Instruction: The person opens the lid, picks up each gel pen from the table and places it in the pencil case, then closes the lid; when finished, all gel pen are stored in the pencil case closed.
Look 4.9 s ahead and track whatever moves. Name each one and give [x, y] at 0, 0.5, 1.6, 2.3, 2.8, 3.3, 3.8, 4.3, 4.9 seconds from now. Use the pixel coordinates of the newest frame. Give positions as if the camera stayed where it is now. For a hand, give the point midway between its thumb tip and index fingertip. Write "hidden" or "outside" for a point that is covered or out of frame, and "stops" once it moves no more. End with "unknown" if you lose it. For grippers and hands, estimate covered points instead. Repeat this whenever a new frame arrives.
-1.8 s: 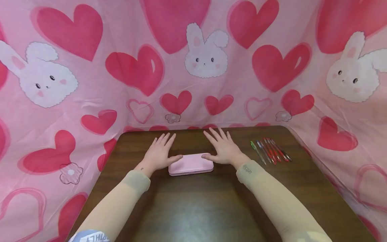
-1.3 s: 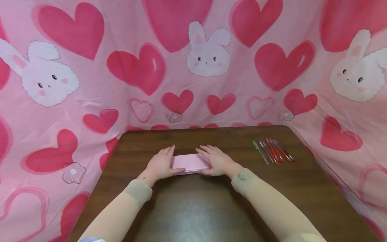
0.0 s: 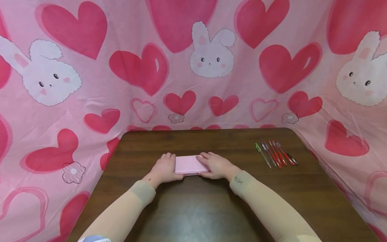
right hand: [198, 167] [198, 167] [206, 160] [206, 143] [205, 137] [205, 138] [207, 138] [233, 136] [274, 143]

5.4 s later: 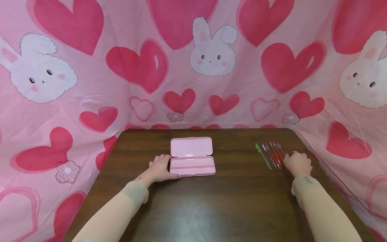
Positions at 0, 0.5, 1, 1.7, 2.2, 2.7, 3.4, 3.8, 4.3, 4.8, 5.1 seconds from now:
black gel pen: [284, 151] [285, 151] [285, 151] [254, 141] [234, 140] [212, 148] [194, 158] [190, 161] stops
right hand: [293, 155] [293, 159] [292, 158] [259, 145] [239, 144] [219, 153] [199, 160] [195, 163] [194, 164] [200, 158] [213, 150]

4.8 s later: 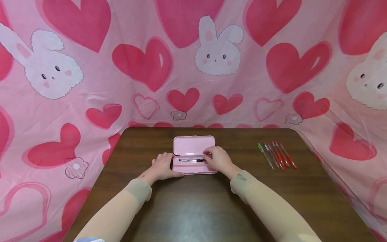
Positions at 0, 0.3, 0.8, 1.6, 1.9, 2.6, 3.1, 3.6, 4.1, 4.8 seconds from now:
red gel pen: [288, 155] [288, 155] [288, 155] [288, 155] [288, 155] [287, 154] [287, 155] [282, 150] [264, 142] [247, 139]
right hand: [203, 156] [216, 149] [239, 146] [276, 148] [289, 151] [294, 158] [294, 161] [289, 155] [270, 147] [253, 144]

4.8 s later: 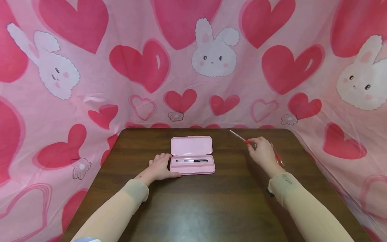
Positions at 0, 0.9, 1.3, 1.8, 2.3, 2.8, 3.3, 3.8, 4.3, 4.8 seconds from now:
red gel pen: [243, 139] [211, 149] [200, 153] [193, 159] stops
right hand: [249, 144] [217, 153] [207, 157] [200, 162] [198, 163] [198, 162] [198, 160] [209, 147] [239, 140] [265, 140]

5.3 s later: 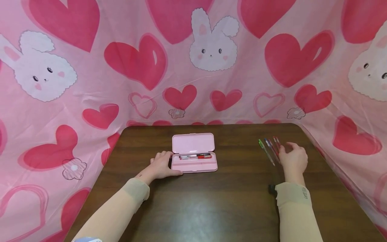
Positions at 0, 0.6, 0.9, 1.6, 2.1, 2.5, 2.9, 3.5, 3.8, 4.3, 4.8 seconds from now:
red gel pen: [279, 143] [281, 149] [282, 150] [283, 149] [266, 139] [248, 136] [227, 137] [201, 149] [197, 153] [196, 158] [196, 159]
right hand: [287, 145] [289, 156] [289, 158] [290, 155] [274, 146] [256, 141] [236, 143] [211, 153] [206, 156] [204, 159] [205, 160]

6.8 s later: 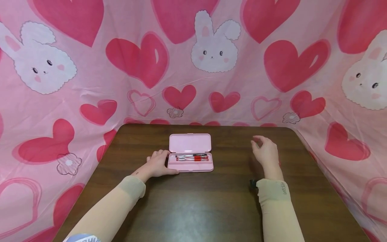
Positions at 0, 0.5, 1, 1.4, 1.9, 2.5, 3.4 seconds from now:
red gel pen: [274, 153] [274, 153] [274, 153] [274, 152] [273, 153] [273, 152] [259, 139]
right hand: [254, 140] [267, 143] [281, 151] [281, 155] [279, 158] [277, 159] [264, 144]

